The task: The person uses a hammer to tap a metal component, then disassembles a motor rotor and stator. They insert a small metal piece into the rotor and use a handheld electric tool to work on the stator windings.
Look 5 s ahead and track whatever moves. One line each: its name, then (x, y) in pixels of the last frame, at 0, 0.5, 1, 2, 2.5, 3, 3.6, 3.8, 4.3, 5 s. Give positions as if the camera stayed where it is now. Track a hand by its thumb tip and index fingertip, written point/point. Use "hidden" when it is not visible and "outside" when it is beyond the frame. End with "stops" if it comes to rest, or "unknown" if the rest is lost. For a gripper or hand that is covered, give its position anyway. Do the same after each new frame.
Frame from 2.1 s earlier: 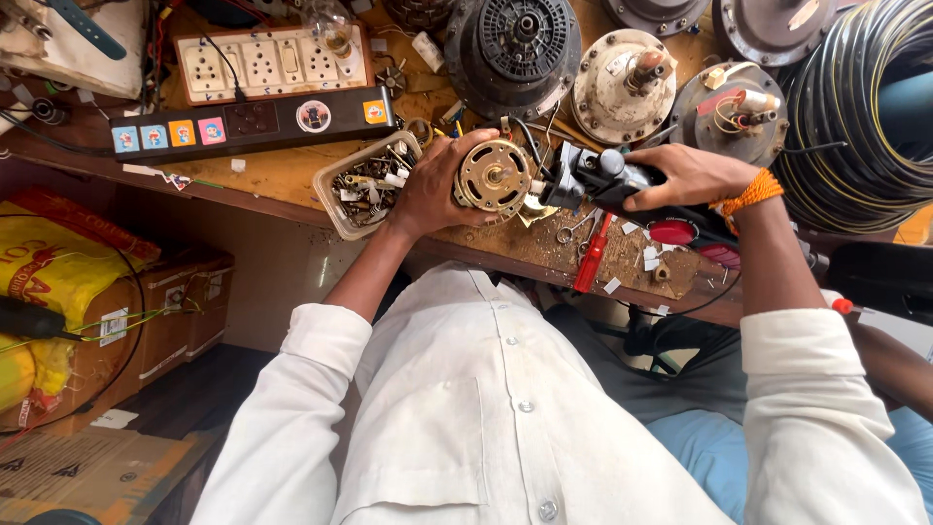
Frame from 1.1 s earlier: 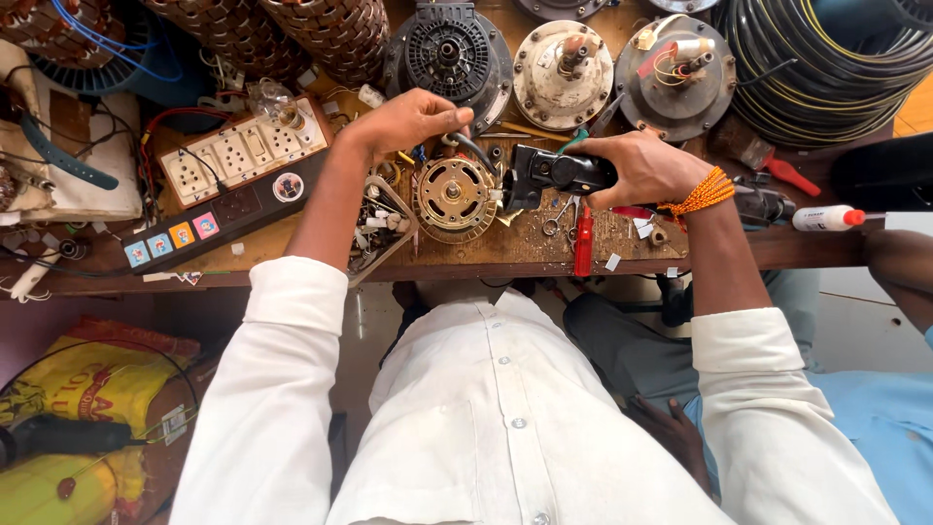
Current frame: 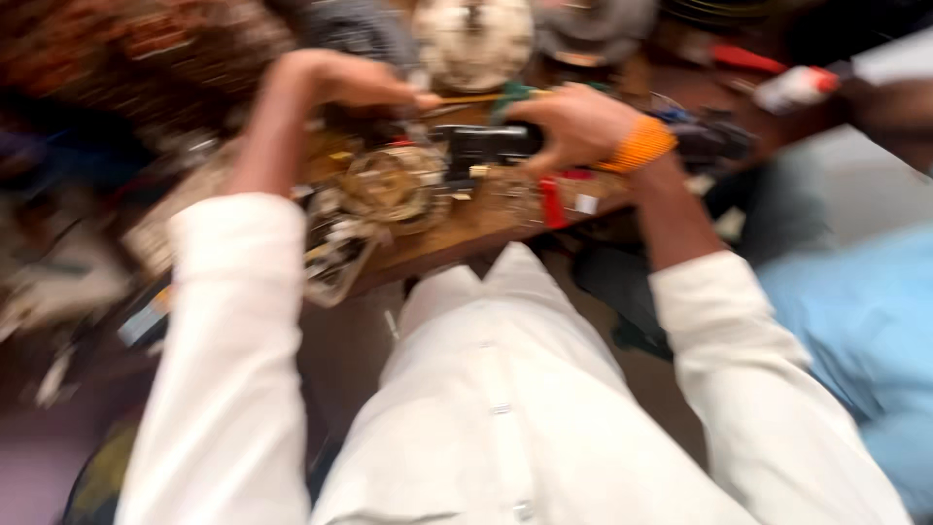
black sleeved motor cable: hidden (420, 139) (422, 125) (427, 121) (423, 119) (420, 119) (428, 141) (430, 154) (458, 142) (434, 133)
left hand: (430, 107)/(404, 116) (430, 139)/(417, 113) (405, 112)/(432, 94) (417, 132)/(430, 107) (410, 109)/(432, 93) (400, 114)/(419, 86) (412, 136)/(426, 123) (400, 144)/(426, 141) (432, 147)/(460, 132) (422, 130)/(442, 109)
right hand: (526, 177)/(507, 118) (526, 182)/(511, 118) (529, 171)/(507, 117) (523, 176)/(504, 117) (523, 175)/(505, 122) (523, 176)/(510, 125) (524, 176)/(507, 123) (526, 184)/(507, 127) stops

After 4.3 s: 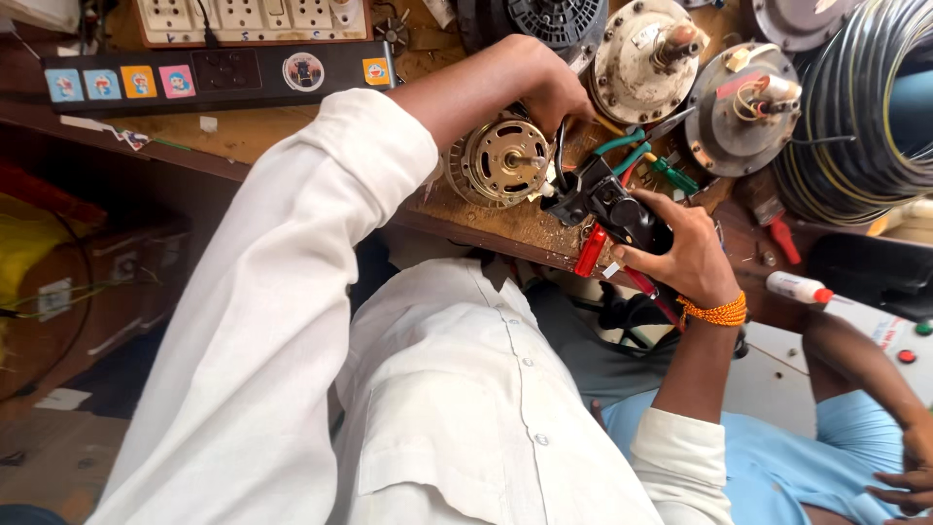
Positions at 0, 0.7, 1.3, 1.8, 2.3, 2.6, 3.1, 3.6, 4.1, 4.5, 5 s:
black plastic fan stand column: (624, 213) (664, 210) (660, 209) (634, 220) (620, 248) (605, 240) (592, 236) (621, 213) (645, 184) (597, 230) (597, 230)
black sleeved motor cable: (560, 147) (561, 132) (566, 117) stops
left hand: (538, 136)/(565, 138) (560, 124)/(582, 114) (522, 144)/(556, 86) (505, 205)/(489, 94) (511, 199)/(483, 115) (484, 212)/(521, 107) (485, 218)/(518, 90) (501, 222)/(527, 117) (490, 217)/(514, 116) (503, 215)/(516, 108) (500, 218)/(509, 118)
right hand: (618, 251)/(634, 194) (624, 251)/(638, 190) (618, 246)/(629, 187) (624, 263)/(640, 170) (605, 289)/(633, 181) (629, 270)/(632, 167) (627, 258)/(620, 159) (641, 255)/(631, 154) (639, 244)/(633, 147) (592, 217)/(594, 126) (514, 219)/(504, 111)

